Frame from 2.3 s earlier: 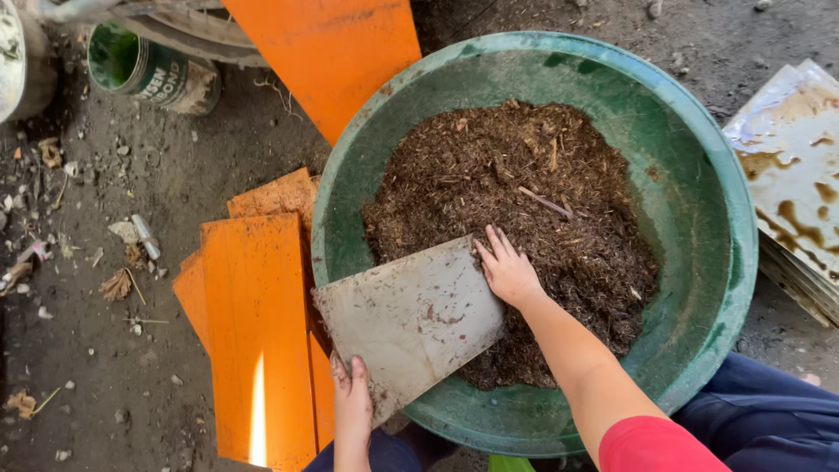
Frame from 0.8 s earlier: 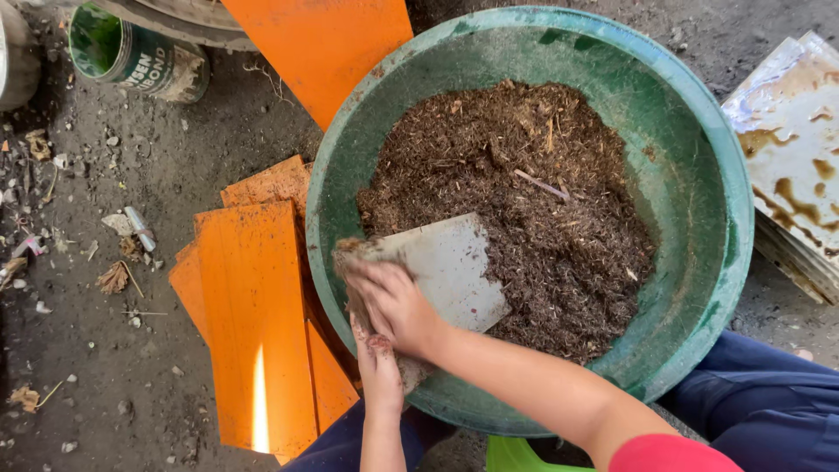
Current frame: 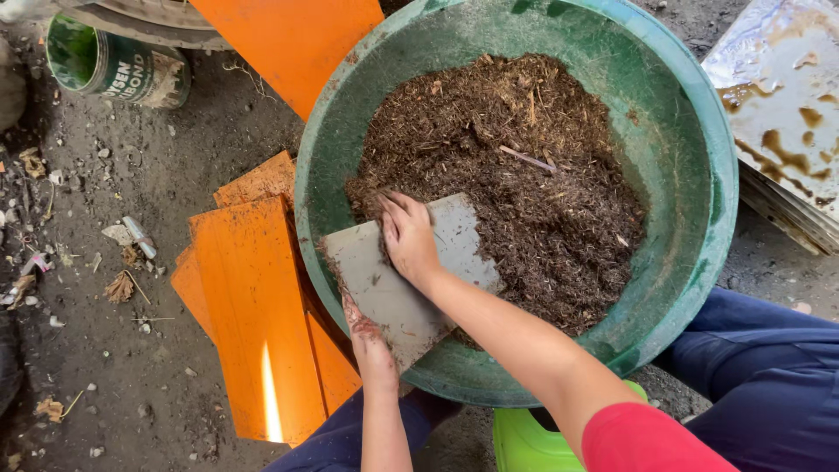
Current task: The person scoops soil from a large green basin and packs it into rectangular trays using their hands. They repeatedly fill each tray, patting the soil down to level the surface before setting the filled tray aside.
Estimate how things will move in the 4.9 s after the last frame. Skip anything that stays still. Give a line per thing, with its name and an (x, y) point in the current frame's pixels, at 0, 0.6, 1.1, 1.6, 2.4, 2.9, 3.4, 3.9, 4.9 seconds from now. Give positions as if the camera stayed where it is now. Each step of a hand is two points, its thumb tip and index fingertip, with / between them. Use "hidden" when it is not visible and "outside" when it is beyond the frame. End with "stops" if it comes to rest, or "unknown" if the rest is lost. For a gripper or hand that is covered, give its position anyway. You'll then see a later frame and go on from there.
gray rectangular metal sheet: (409, 278) (402, 279) (410, 276) (410, 271) (402, 277) (442, 270) (445, 264) (407, 283) (399, 282)
left hand: (354, 314)/(345, 297) (326, 329)/(343, 297) (358, 342)/(339, 298) (318, 328)/(341, 283) (349, 318)/(333, 302) (452, 341)/(386, 283) (408, 300)/(426, 283) (357, 285)/(347, 279) (337, 294)/(338, 279)
right hand: (381, 213)/(377, 192) (475, 265)/(470, 251) (414, 360)/(397, 335) (375, 319)/(361, 303) (447, 262)/(442, 250) (536, 255)/(516, 230) (565, 225)/(586, 164) (562, 244)/(573, 200) (439, 231)/(439, 212)

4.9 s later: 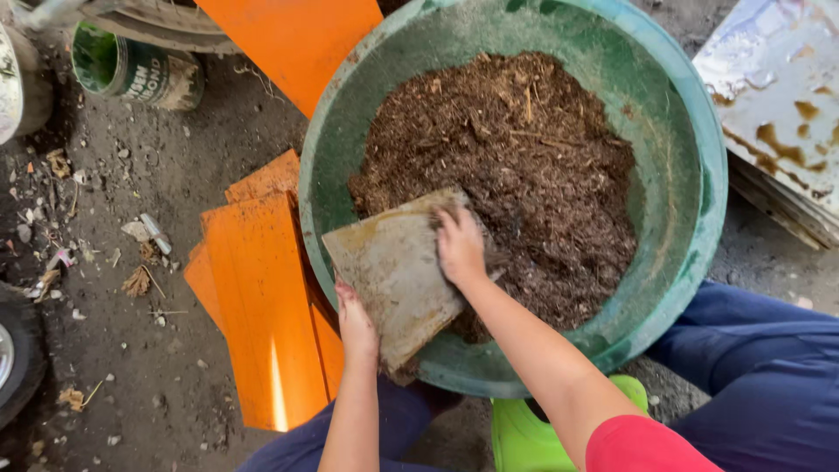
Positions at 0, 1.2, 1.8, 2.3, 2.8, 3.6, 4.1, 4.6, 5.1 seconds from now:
gray rectangular metal sheet: (400, 275) (414, 267) (415, 259) (407, 275) (403, 280) (410, 275) (405, 276) (419, 269) (423, 258)
left hand: (339, 286)/(341, 273) (343, 276)/(341, 251) (355, 260)/(353, 238) (349, 269)/(345, 247) (347, 279)/(338, 264) (346, 284)/(339, 265) (344, 287)/(337, 268) (353, 275)/(349, 259) (359, 261)/(365, 249)
right hand: (439, 226)/(440, 207) (511, 293)/(520, 250) (396, 304)/(389, 262) (412, 201)/(405, 190) (413, 186)/(417, 165) (452, 276)/(460, 255) (469, 232)/(472, 211) (501, 308)/(515, 268) (475, 281)/(494, 229)

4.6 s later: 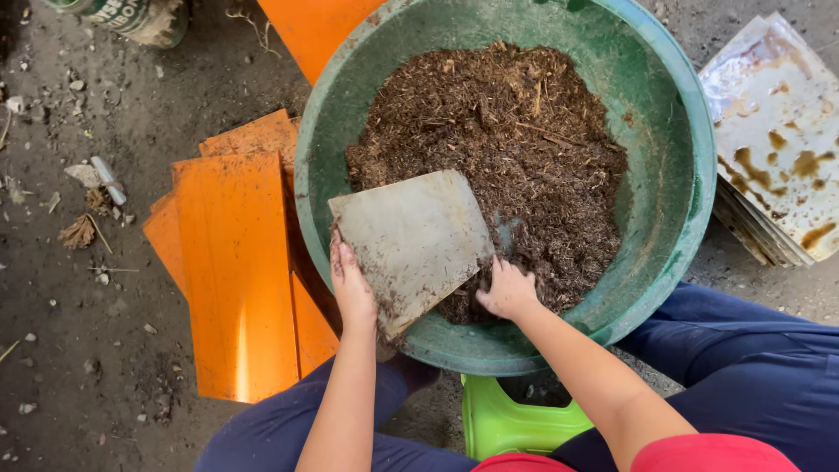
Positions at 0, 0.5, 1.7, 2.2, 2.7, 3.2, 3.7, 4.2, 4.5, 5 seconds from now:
gray rectangular metal sheet: (410, 246) (414, 236) (410, 239) (395, 248) (391, 251) (397, 252) (375, 272) (374, 263) (367, 265) (360, 253)
left hand: (344, 245)/(339, 229) (351, 231)/(354, 222) (347, 234)/(353, 224) (328, 257)/(329, 252) (325, 262)/(329, 255) (364, 266)/(355, 269) (331, 335)/(309, 300) (339, 324)/(330, 299) (331, 328)/(316, 296) (324, 304)/(293, 279)
right hand: (481, 295)/(498, 258) (463, 265)/(484, 217) (422, 303)/(411, 277) (433, 252)/(426, 250) (471, 223)/(477, 204) (472, 230)/(476, 218) (471, 157)/(480, 130) (463, 155)/(464, 131) (461, 131)/(462, 109) (447, 194)/(445, 186)

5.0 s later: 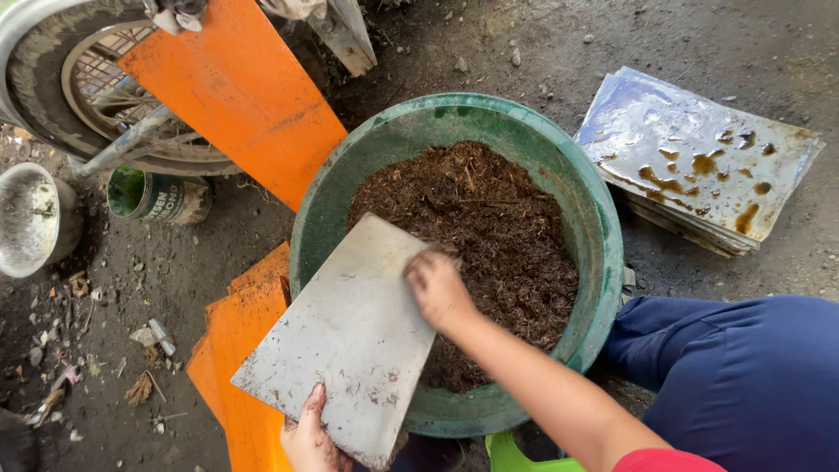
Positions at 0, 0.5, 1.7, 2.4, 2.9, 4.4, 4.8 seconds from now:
gray rectangular metal sheet: (347, 341) (339, 347) (448, 153) (502, 166) (394, 243) (256, 395) (256, 395)
oil-stained rectangular metal sheet: (696, 155) (696, 155) (696, 155) (696, 155) (696, 155) (680, 151) (679, 152)
left hand: (320, 394)/(295, 377) (309, 410)/(287, 392) (371, 327)/(346, 338) (455, 301)/(442, 297) (345, 315)/(349, 306) unknown
right hand: (407, 273)/(409, 266) (418, 245)/(423, 233) (474, 213)/(480, 200) (516, 205)/(530, 181) (472, 229)/(466, 235) (745, 222)/(744, 222) (755, 210)/(751, 218)

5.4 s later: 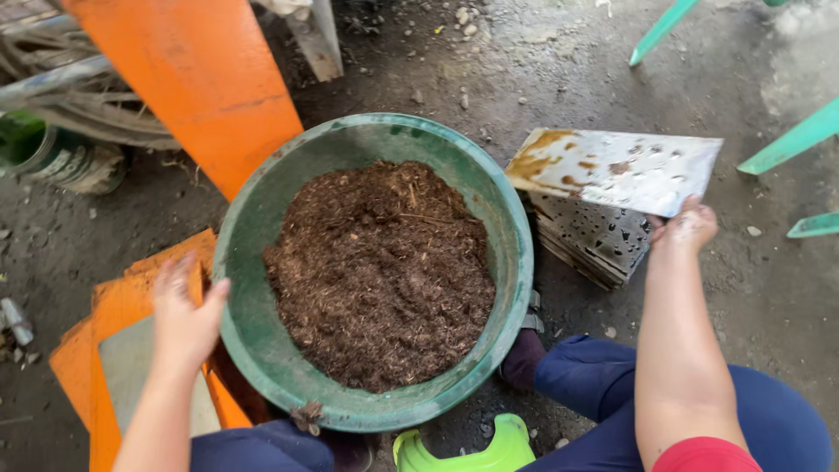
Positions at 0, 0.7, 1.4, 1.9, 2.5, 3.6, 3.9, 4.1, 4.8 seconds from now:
oil-stained rectangular metal sheet: (616, 170) (391, 206) (196, 277) (187, 275) (318, 299) (329, 297) (330, 294) (327, 292) (324, 284)
left hand: (226, 284)/(192, 254) (256, 238)/(259, 241) (168, 301)/(164, 294) (166, 297)/(170, 291) (296, 305)/(281, 303) (289, 328)/(279, 318) (284, 321)/(263, 313) (290, 320)/(275, 307) (314, 316)/(279, 300)
right hand: (699, 191)/(692, 201) (509, 226)/(495, 228) (350, 369)/(344, 327) (405, 356)/(383, 334) (340, 306)/(347, 261) (351, 330)/(349, 308) (306, 298)/(312, 284) (326, 264)/(329, 254) (341, 242)/(342, 235)

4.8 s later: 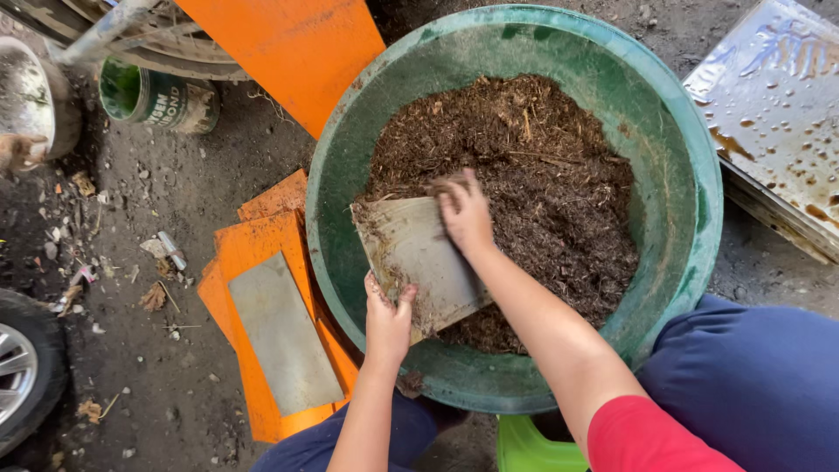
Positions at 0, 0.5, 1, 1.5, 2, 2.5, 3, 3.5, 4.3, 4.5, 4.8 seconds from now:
oil-stained rectangular metal sheet: (419, 262) (415, 266) (429, 266) (434, 247) (438, 246) (441, 239) (439, 244) (433, 243) (425, 255) (427, 255) (434, 254)
left hand: (409, 285)/(373, 264) (420, 300)/(383, 269) (420, 299)/(379, 270) (389, 267)/(381, 247) (397, 257)/(379, 237) (364, 250)/(381, 227) (342, 261)/(366, 223) (325, 269)/(356, 237) (389, 271)/(358, 246) (395, 278)/(361, 251) (397, 276)/(364, 251)
right hand: (436, 191)/(437, 180) (424, 189)/(422, 178) (494, 246)/(501, 223) (473, 260)/(485, 237) (391, 223)/(386, 194) (450, 318)/(430, 299) (421, 278)/(412, 255) (460, 305)/(445, 287) (470, 193)/(469, 183) (493, 222)/(497, 205) (489, 270)/(492, 258)

